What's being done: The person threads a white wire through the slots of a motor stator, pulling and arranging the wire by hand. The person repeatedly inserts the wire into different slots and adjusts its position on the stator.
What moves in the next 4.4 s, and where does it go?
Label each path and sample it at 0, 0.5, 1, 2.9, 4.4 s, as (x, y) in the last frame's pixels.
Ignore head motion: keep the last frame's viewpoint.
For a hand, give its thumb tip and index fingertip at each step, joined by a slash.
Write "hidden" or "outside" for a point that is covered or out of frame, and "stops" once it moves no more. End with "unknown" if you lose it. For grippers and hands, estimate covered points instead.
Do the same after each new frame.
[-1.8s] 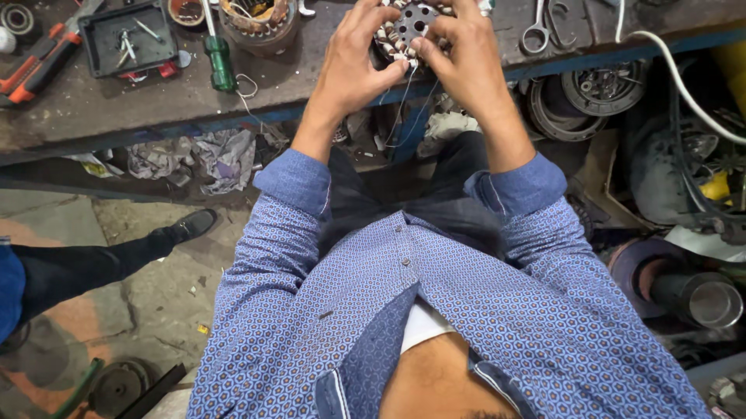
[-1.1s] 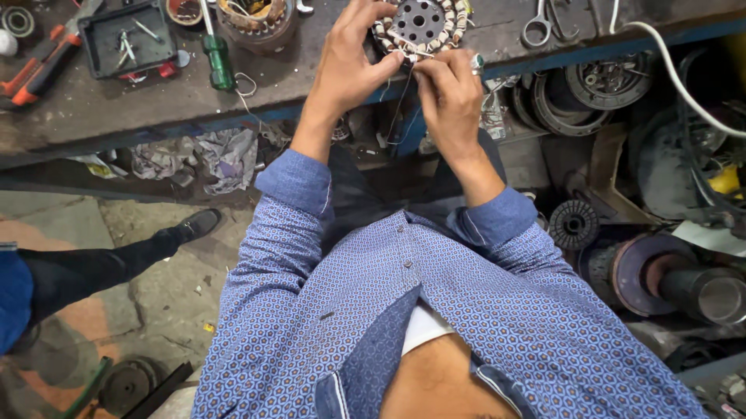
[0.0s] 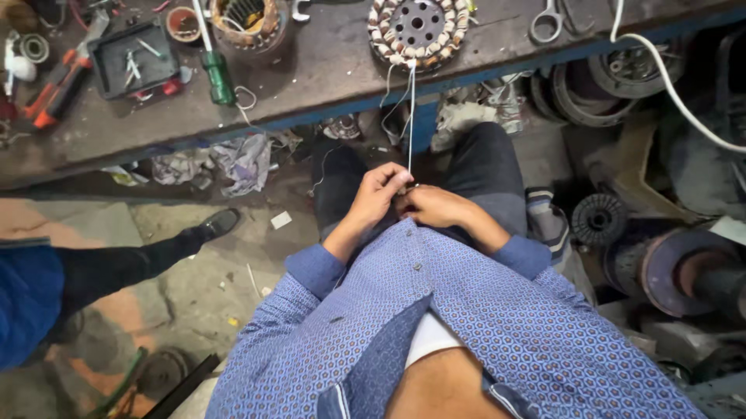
thin white wire: (410, 145) (404, 147) (418, 144) (402, 139) (396, 127)
left hand: (404, 171)/(408, 178) (396, 210)/(397, 204) (435, 254)/(415, 250) outside/(465, 401) (476, 414)/(481, 384)
right hand: (407, 217)/(403, 215) (402, 176)/(398, 150) (421, 149)/(421, 165) (402, 184)/(408, 190) (398, 176)/(403, 184)

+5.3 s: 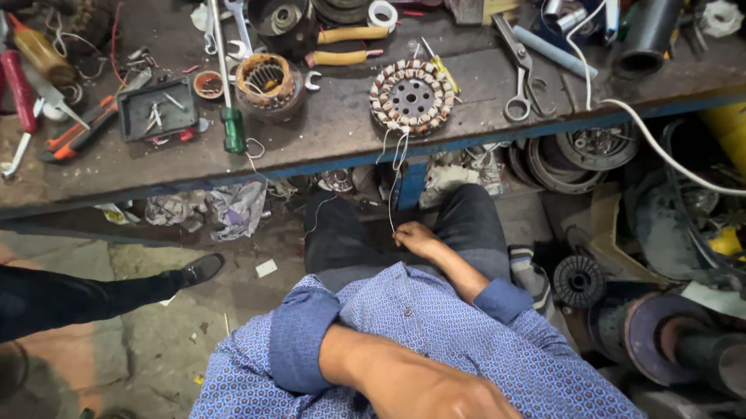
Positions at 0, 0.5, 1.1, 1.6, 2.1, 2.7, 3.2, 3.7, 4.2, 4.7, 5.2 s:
thin white wire: (392, 196) (393, 201) (390, 198) (395, 188) (383, 225) (404, 210) (426, 206) (413, 204) (405, 210) (410, 210) (412, 211)
right hand: (393, 234)/(398, 242) (394, 235)/(398, 243) (392, 235)/(396, 243) (389, 258)/(391, 264) (386, 268)/(388, 270) (422, 230)/(396, 197) (433, 217)/(418, 202) (414, 230)/(403, 217) (403, 231)/(393, 222) (406, 231)/(399, 223) (408, 230)/(399, 224)

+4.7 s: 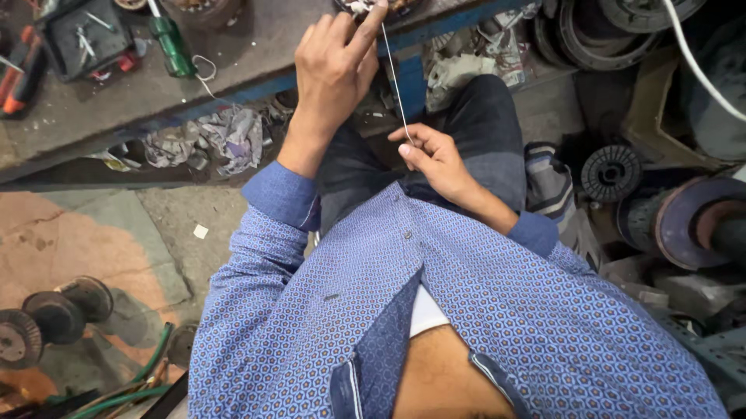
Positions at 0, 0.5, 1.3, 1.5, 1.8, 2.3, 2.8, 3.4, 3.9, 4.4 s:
thin white wire: (404, 122) (407, 124) (402, 120) (449, 91) (403, 138) (394, 111) (394, 116) (376, 139) (389, 122) (391, 128)
left hand: (369, 45)/outside (374, 50)/(382, 4) (382, 75)/(374, 57) (404, 191)/(404, 199) (327, 153)/(323, 164) (328, 147)/(319, 156) (368, 139)/(370, 157) (364, 139)/(367, 97) (372, 134)/(374, 129) (376, 147)/(372, 141)
right hand: (403, 149)/(394, 140) (405, 147)/(394, 141) (408, 154)/(392, 130) (483, 77)/(459, 78) (468, 80)/(476, 62) (448, 90)/(444, 99) (383, 157)/(381, 126) (384, 150)/(384, 125) (404, 112)/(410, 113) (406, 117)/(401, 112)

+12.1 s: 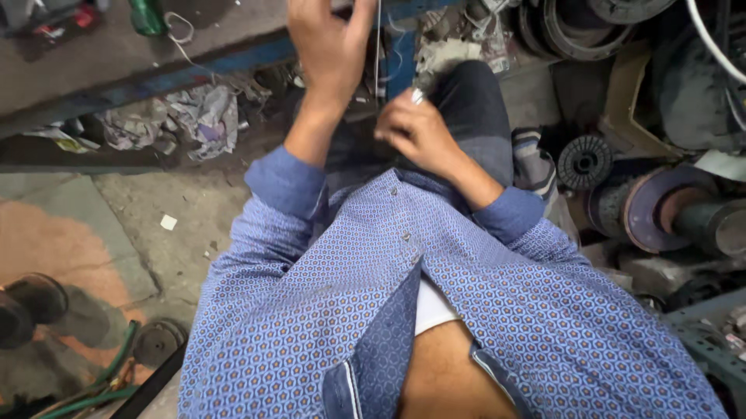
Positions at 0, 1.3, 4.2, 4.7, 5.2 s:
thin white wire: (377, 76) (414, 178) (409, 112) (389, 118) (400, 117)
right hand: (382, 135)/(385, 131) (434, 249)/(402, 216) (407, 118)/(396, 109) (383, 143)/(377, 123) (411, 129)/(398, 139)

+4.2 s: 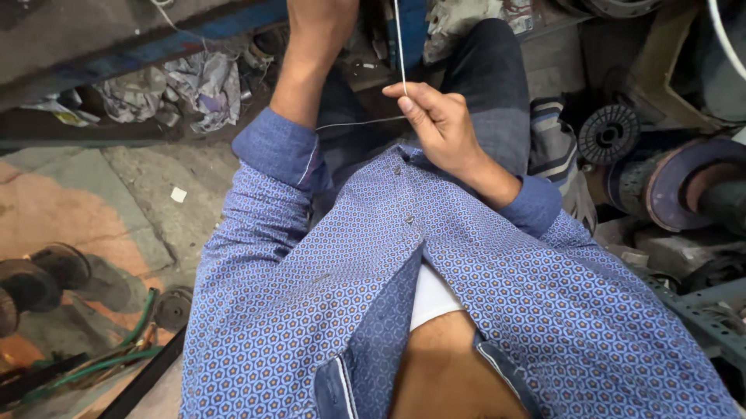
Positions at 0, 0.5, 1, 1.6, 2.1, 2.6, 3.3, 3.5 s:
thin white wire: (404, 93) (383, 100) (396, 97) (269, 97) (355, 92) (361, 71) (326, 13) (365, 42)
right hand: (401, 100)/(390, 89) (377, 126)/(370, 105) (406, 111)/(393, 122) (346, 130)/(339, 91) (404, 83)/(401, 66) (394, 56)/(392, 59) (349, 64)/(345, 29) (389, 39)/(382, 42)

